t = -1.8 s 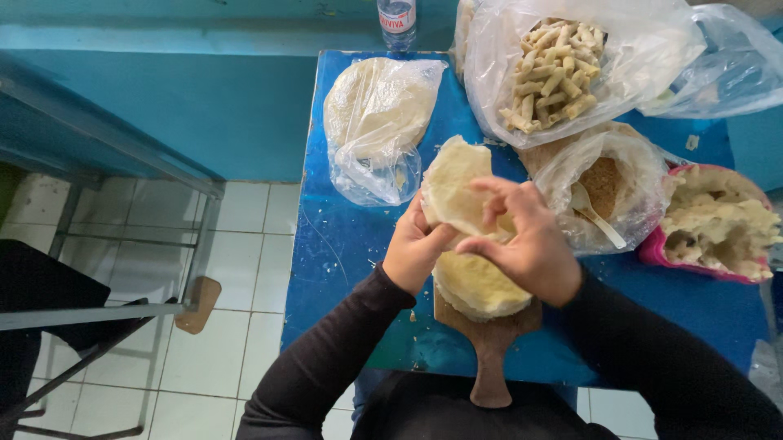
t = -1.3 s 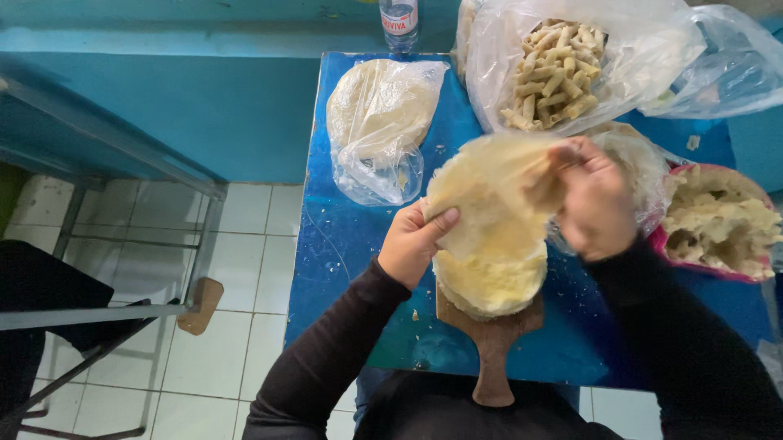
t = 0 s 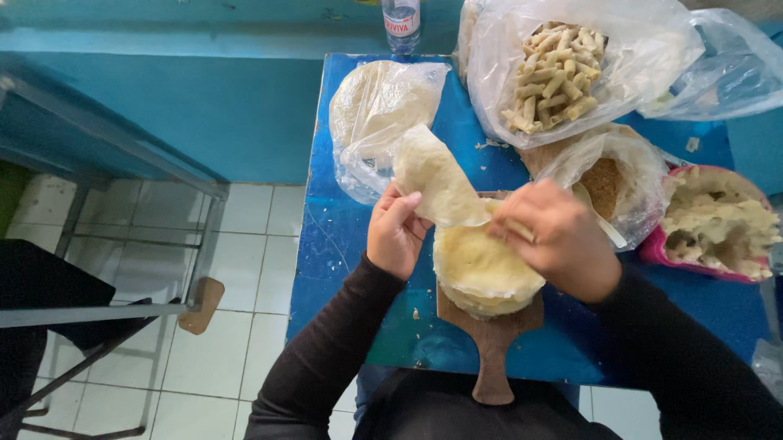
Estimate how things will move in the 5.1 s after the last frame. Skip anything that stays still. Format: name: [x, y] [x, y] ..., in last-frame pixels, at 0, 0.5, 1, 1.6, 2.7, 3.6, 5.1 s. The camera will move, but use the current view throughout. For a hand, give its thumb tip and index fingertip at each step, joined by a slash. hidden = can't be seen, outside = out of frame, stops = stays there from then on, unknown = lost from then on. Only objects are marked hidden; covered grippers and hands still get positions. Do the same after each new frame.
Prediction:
bunch of thin pale pastry wrappers: [437, 178] [425, 169] [470, 187] [464, 197] [491, 206] [498, 202] [488, 214]
thin round pastry wrapper: [486, 258] [484, 251] [499, 274] stops
left hand: [415, 196]/[424, 166] [409, 204]/[416, 160] [463, 226]/[452, 167] [453, 215]/[454, 183] [476, 225]/[476, 190] [496, 248]/[449, 177] [492, 222]/[485, 185]
right hand: [495, 235]/[501, 219] [522, 286]/[514, 278] [483, 232]/[482, 214] [489, 202]/[482, 193] [512, 249]/[515, 224] [515, 258]/[519, 230] [494, 226]/[505, 202]

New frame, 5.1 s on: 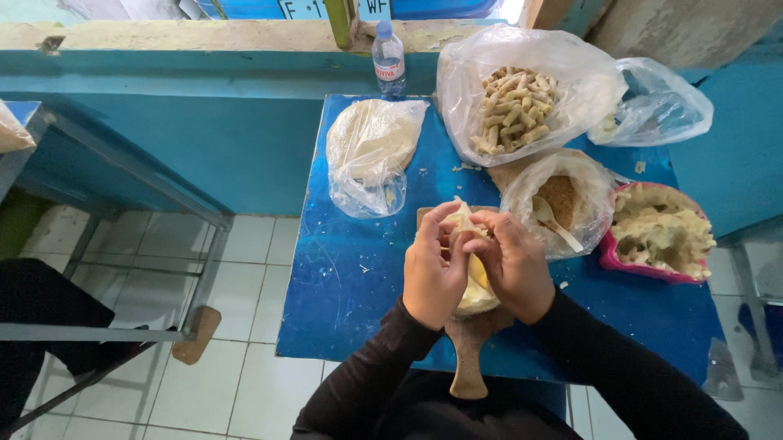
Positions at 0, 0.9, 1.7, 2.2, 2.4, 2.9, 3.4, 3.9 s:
bunch of thin pale pastry wrappers: [464, 229] [472, 229] [468, 259] [461, 258] [435, 261] [336, 271] [316, 285] [326, 286]
thin round pastry wrapper: hidden hidden hidden hidden [486, 256] [541, 242] [468, 265] [464, 264]
left hand: [468, 236]/[460, 204] [462, 218]/[464, 219] [464, 232]/[457, 231] [430, 233]/[441, 242] [394, 242]/[413, 239] [270, 260]/[326, 227] [262, 281]/[283, 253] [281, 277]/[300, 255]
right hand: [469, 239]/[477, 218] [476, 227]/[480, 212] [482, 237]/[472, 230] [497, 222]/[493, 230] [506, 218]/[497, 225] [533, 197]/[534, 196] [471, 251]/[454, 230] [474, 246]/[447, 213]

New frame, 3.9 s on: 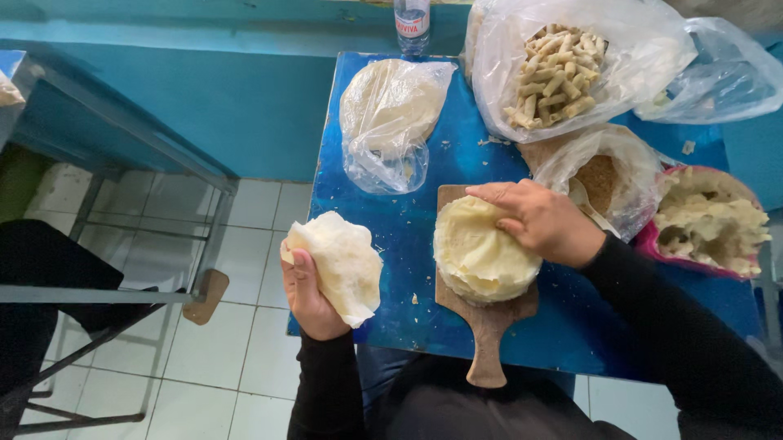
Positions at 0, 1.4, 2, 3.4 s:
bunch of thin pale pastry wrappers: [338, 264] [356, 264] [397, 261] [430, 252]
left hand: [291, 254]/[311, 230] [317, 251]/[335, 231] [365, 250]/[382, 229] [435, 256]/[414, 233]
right hand: [495, 225]/[469, 189] [479, 285]/[475, 275] [459, 264]/[449, 212] [449, 309]/[452, 221]

